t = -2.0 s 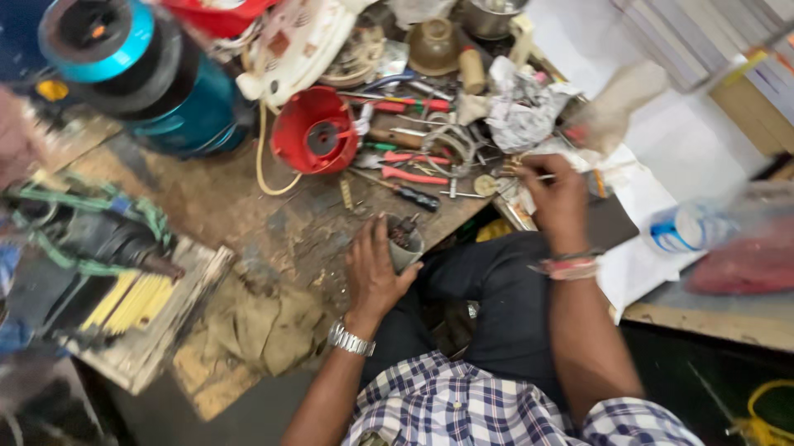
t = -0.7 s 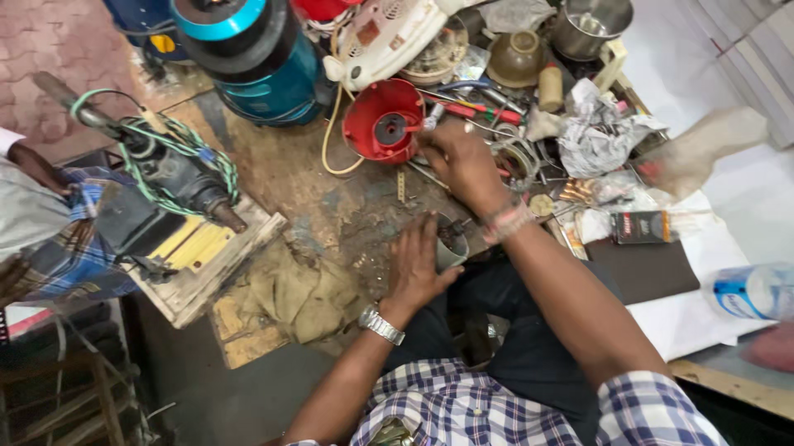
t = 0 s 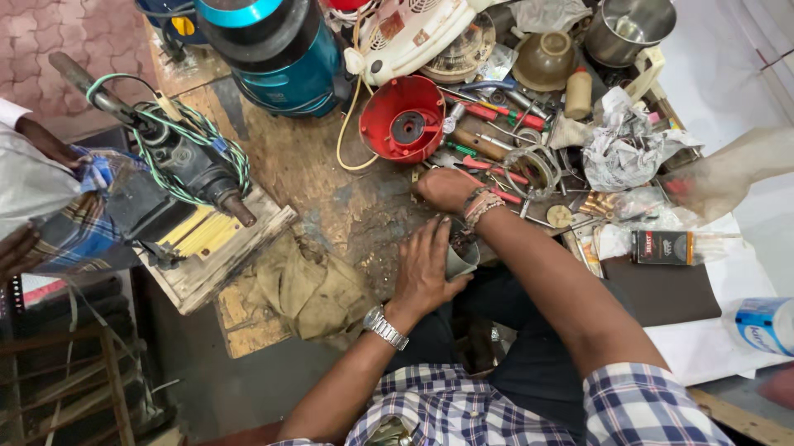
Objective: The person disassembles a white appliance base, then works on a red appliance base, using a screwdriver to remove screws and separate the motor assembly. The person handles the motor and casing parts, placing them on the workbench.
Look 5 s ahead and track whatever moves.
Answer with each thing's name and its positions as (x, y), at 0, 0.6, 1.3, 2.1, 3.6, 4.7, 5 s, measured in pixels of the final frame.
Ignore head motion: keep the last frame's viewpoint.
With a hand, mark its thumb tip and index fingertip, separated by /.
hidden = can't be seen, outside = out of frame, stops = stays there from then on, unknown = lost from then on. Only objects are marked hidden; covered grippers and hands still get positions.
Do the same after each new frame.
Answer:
grey metal motor assembly: (459, 251) (460, 255) (463, 254) (444, 251) (447, 254) (435, 204) (428, 191)
small perforated brass strip: (414, 186) (414, 186) (414, 186) (414, 186) (355, 320) hidden hidden
left hand: (466, 279)/(445, 221) (467, 281)/(447, 224) (472, 280)/(451, 223) (408, 234)/(385, 215) (372, 295)/(355, 293) (414, 187)/(428, 182) (404, 181)/(415, 173)
right hand: (427, 197)/(424, 196) (588, 225)/(588, 213) (673, 242)/(674, 237) (457, 277)/(487, 223) (457, 279)/(491, 219) (486, 239)/(486, 220) (460, 273)/(463, 257)

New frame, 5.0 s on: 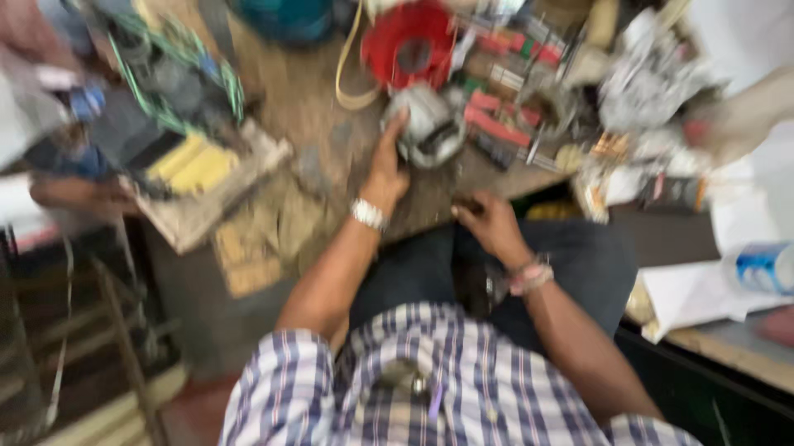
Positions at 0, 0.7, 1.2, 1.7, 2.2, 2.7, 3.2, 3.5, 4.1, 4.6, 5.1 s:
grey metal motor assembly: (426, 125) (409, 131) (427, 133) (431, 140) (424, 182) (433, 220) (444, 227) (429, 231) (417, 220) (391, 206) (415, 191)
left hand: (400, 112)/(412, 106) (381, 129)/(396, 121) (443, 141)/(397, 117) (453, 162)/(403, 122) (440, 217)/(402, 152) (423, 252)/(421, 190) (433, 258)/(441, 198) (429, 268)/(435, 188) (416, 246)/(410, 178) (381, 217)/(370, 175) (407, 189)/(391, 156)
right hand: (455, 213)/(460, 198) (436, 203)/(432, 190) (457, 179)/(467, 161) (450, 188)/(456, 180) (459, 181)/(460, 167) (493, 169)/(489, 166) (456, 194)/(450, 178) (453, 205)/(451, 199) (635, 129)/(627, 127) (697, 151)/(683, 138) (549, 158)/(558, 156)

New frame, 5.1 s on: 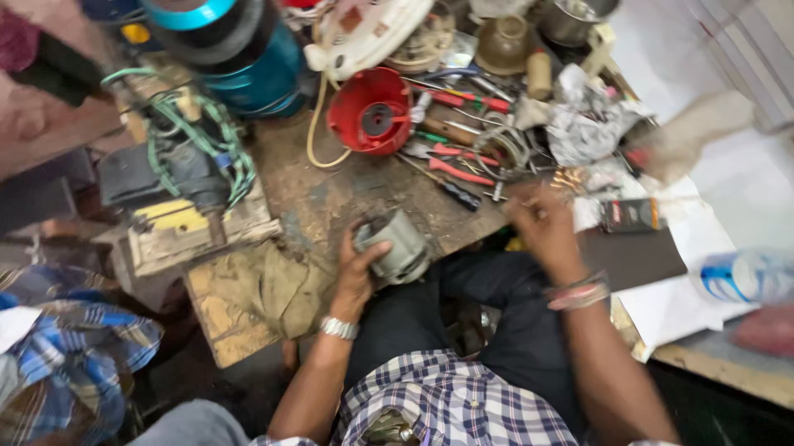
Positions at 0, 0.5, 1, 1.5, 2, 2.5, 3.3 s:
grey metal motor assembly: (393, 247) (434, 172) (441, 139) (408, 128) stops
left hand: (385, 247)/(366, 218) (451, 177)/(400, 131) (446, 163)/(412, 119) (277, 244)/(272, 235) (197, 221)/(207, 226) (317, 286)/(261, 272) (301, 283)/(272, 262)
right hand: (510, 203)/(518, 200) (459, 229)/(463, 222) (455, 233)/(456, 224) (451, 240)/(450, 232) (453, 246)/(451, 237) (453, 253)/(450, 245) (373, 380)/(349, 382)

